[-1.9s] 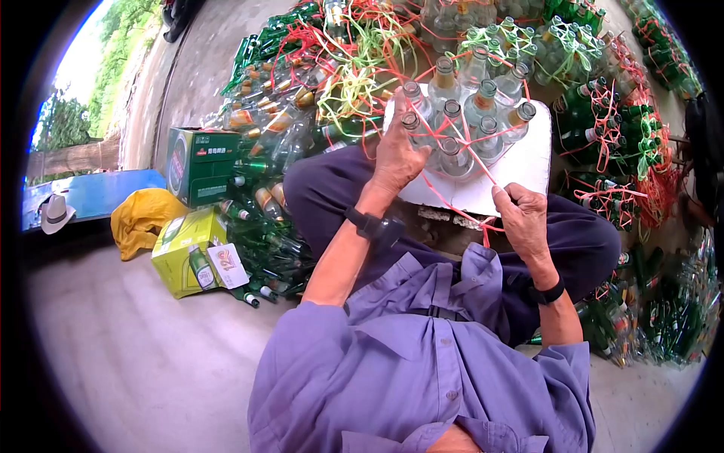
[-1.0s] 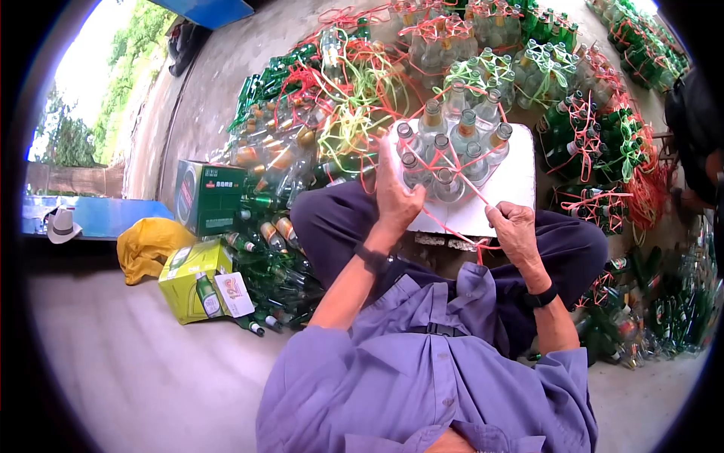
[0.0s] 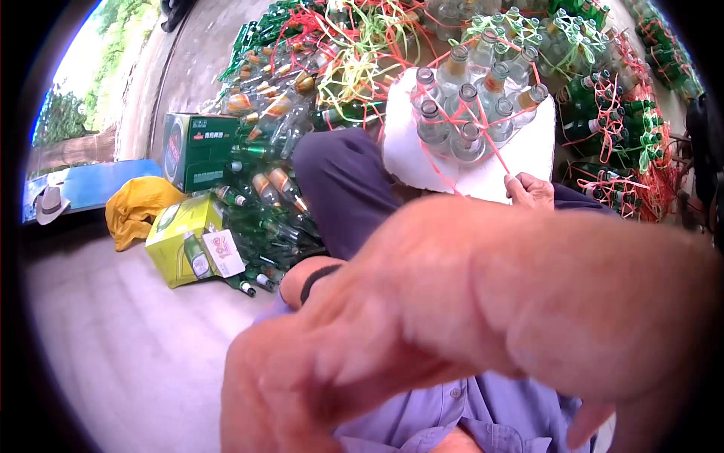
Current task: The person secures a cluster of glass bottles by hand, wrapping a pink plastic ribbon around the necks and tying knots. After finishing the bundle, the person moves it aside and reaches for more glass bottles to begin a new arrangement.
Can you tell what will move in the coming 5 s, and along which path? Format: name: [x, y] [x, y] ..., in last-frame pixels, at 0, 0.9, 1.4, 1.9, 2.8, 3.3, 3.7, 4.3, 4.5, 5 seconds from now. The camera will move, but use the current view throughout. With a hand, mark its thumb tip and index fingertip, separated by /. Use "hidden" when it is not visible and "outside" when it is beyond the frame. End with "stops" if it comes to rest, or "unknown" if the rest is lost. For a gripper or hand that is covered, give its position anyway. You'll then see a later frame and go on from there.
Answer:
pink plastic ribbon: [493, 149] [497, 153] [498, 152] [498, 152] [519, 144] [524, 147] [527, 101] [521, 141] [524, 142] [531, 123]
left hand: [570, 444]/[614, 440] outside unknown
right hand: [507, 175]/[510, 196] [509, 172]/[509, 191] [510, 169]/[510, 191] [511, 170]/[512, 192] [540, 161]/[550, 180] [546, 163]/[558, 185] [540, 82]/[556, 101] [516, 74]/[533, 85] [526, 76]/[540, 84] [540, 118]/[545, 140]

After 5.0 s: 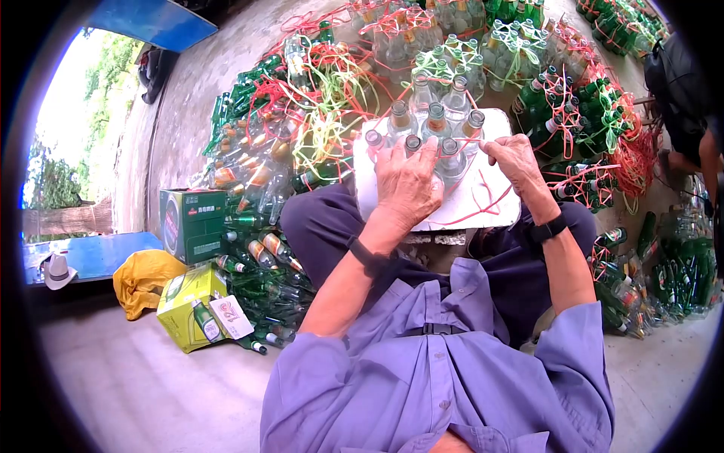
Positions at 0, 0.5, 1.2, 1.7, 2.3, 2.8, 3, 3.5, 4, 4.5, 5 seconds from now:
pink plastic ribbon: [475, 149] [475, 155] [467, 140] [461, 138] [459, 134] [456, 133] [455, 134] [462, 139] [461, 145] [464, 153] [466, 153]
left hand: [430, 175]/[434, 136] [442, 150]/[449, 110] [453, 150]/[468, 106] [449, 134]/[459, 106] [439, 114]/[444, 108] [428, 98]/[432, 95] [432, 93]/[435, 91] [441, 122]/[447, 96] [449, 153]/[451, 126] [444, 150]/[448, 127] [441, 163]/[438, 121]
right hand: [482, 142]/[492, 161] [476, 149]/[482, 161] [454, 133]/[466, 155] [465, 139]/[468, 156] [463, 137]/[462, 149] [460, 139]/[455, 145] [461, 139]/[454, 145] [466, 149]/[467, 161] [462, 146]/[463, 164] [472, 153]/[473, 173] [474, 153]/[476, 171]

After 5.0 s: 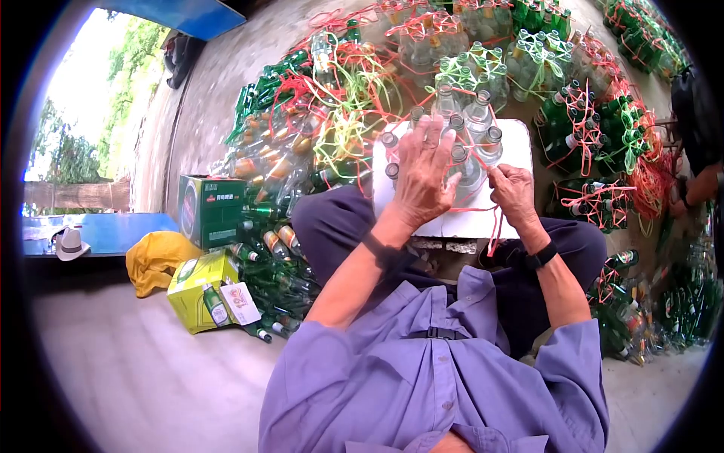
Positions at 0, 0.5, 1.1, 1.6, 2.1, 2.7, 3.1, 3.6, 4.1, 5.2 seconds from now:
pink plastic ribbon: [481, 164] [473, 162] [484, 167] [484, 170] [486, 184] [486, 174] [491, 173] [495, 181] [506, 196] [488, 196]
left hand: [455, 173]/[454, 132] [446, 189]/[393, 143] [440, 186]/[395, 137] [474, 176]/[479, 125] [499, 134]/[483, 93] [501, 118]/[482, 86] [491, 127]/[482, 92] [479, 182]/[491, 168] [479, 179]/[485, 174] [476, 181]/[486, 172]
right hand: [489, 165]/[490, 183] [487, 169]/[495, 185] [493, 172]/[497, 192] [490, 173]/[494, 193] [484, 177]/[492, 198] [488, 176]/[488, 194] [495, 171]/[497, 190] [501, 173]/[499, 191] [519, 188]/[506, 199] [491, 195]/[481, 196]

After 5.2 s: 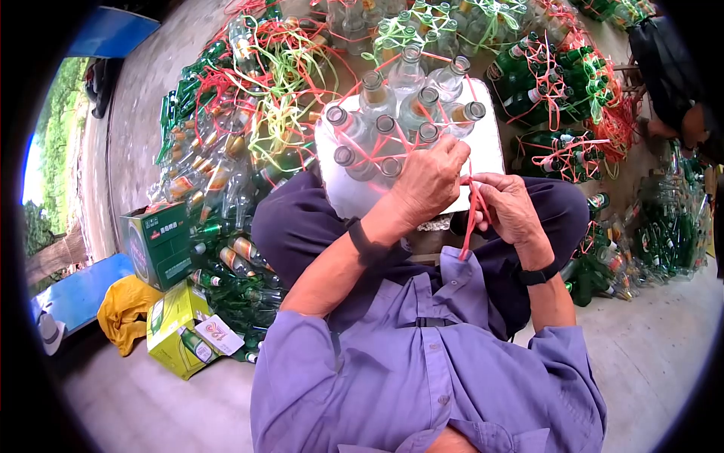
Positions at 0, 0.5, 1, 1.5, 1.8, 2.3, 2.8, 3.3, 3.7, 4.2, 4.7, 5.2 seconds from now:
pink plastic ribbon: [469, 181] [469, 186] [473, 183] [479, 176] [475, 176] [472, 176] [466, 172] [466, 175] [465, 168] [460, 172] [447, 180] [443, 183]
left hand: [453, 165]/[463, 153] [457, 168]/[462, 154] [457, 158]/[463, 150] [456, 165]/[462, 156] [457, 165]/[462, 157] [455, 165]/[459, 157] [454, 163]/[458, 155] [459, 162]/[463, 152] [465, 170]/[468, 149] [461, 179]/[466, 153] [446, 192]/[444, 181] [434, 182]/[438, 181]
right hand: [474, 180]/[460, 181] [463, 190]/[454, 195] [472, 187]/[473, 198] [473, 171]/[467, 183] [474, 164]/[467, 175] [478, 171]/[477, 165] [466, 178]/[470, 166] [474, 171]/[473, 159] [470, 172]/[468, 163] [467, 179]/[465, 173] [453, 184]/[449, 180] [450, 180]/[446, 178]

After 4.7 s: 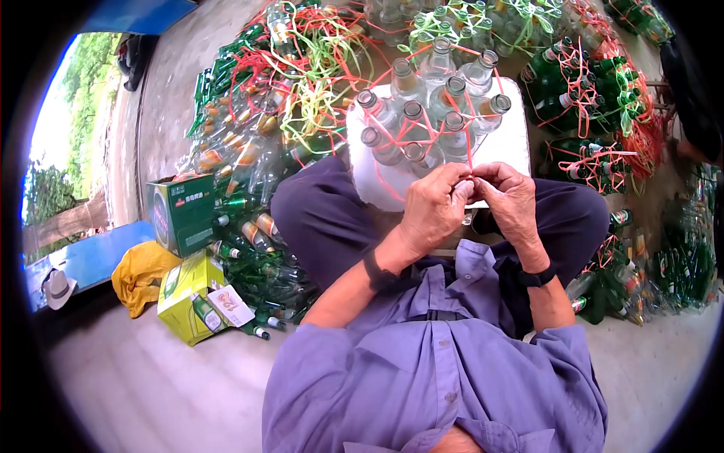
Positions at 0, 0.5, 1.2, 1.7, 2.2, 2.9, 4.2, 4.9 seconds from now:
pink plastic ribbon: [469, 170] [464, 172] [468, 170] [452, 166] [454, 168] [473, 168] [481, 144] [459, 164]
left hand: [467, 182]/[466, 170] [456, 170]/[460, 169] [419, 118]/[419, 110] [249, 94]/[252, 89] [292, 170]/[281, 154] [454, 151]/[459, 147] [421, 150]/[422, 149] [388, 129]/[386, 130]
right hand: [475, 174]/[472, 171] [472, 170]/[469, 168] [476, 173]/[471, 172] [473, 174]/[471, 173] [475, 175]/[473, 173] [478, 175]/[477, 175] [510, 149]/[497, 153] [480, 166]/[475, 157]

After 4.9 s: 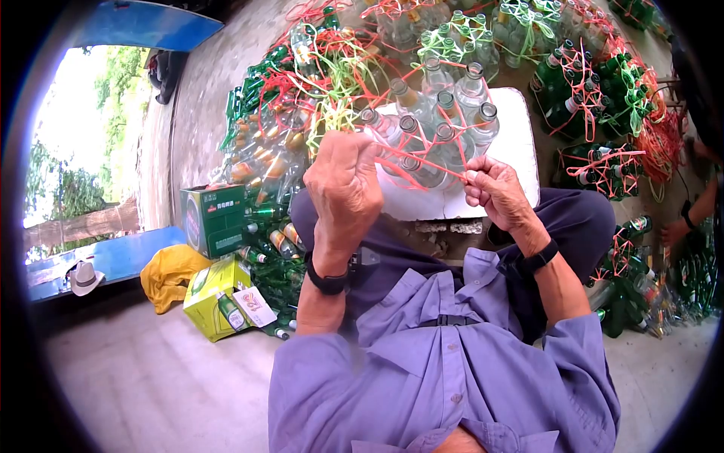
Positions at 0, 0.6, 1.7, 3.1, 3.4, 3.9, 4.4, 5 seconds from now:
pink plastic ribbon: [443, 169] [448, 155] [441, 153] [471, 140] [474, 146] [485, 147] [490, 142] [493, 123]
left hand: [370, 140]/[368, 141] [387, 94]/[393, 95] [395, 71]/[396, 72] [446, 305]/[454, 286] [463, 151]/[458, 105] [460, 140]/[454, 89] [459, 138]/[455, 93] [455, 137]/[458, 98]
right hand: [470, 171]/[467, 163] [470, 167]/[460, 164] [454, 173]/[449, 166] [490, 147]/[496, 168] [486, 148]/[493, 168] [492, 147]/[497, 170] [498, 145]/[518, 165] [504, 125]/[523, 134]

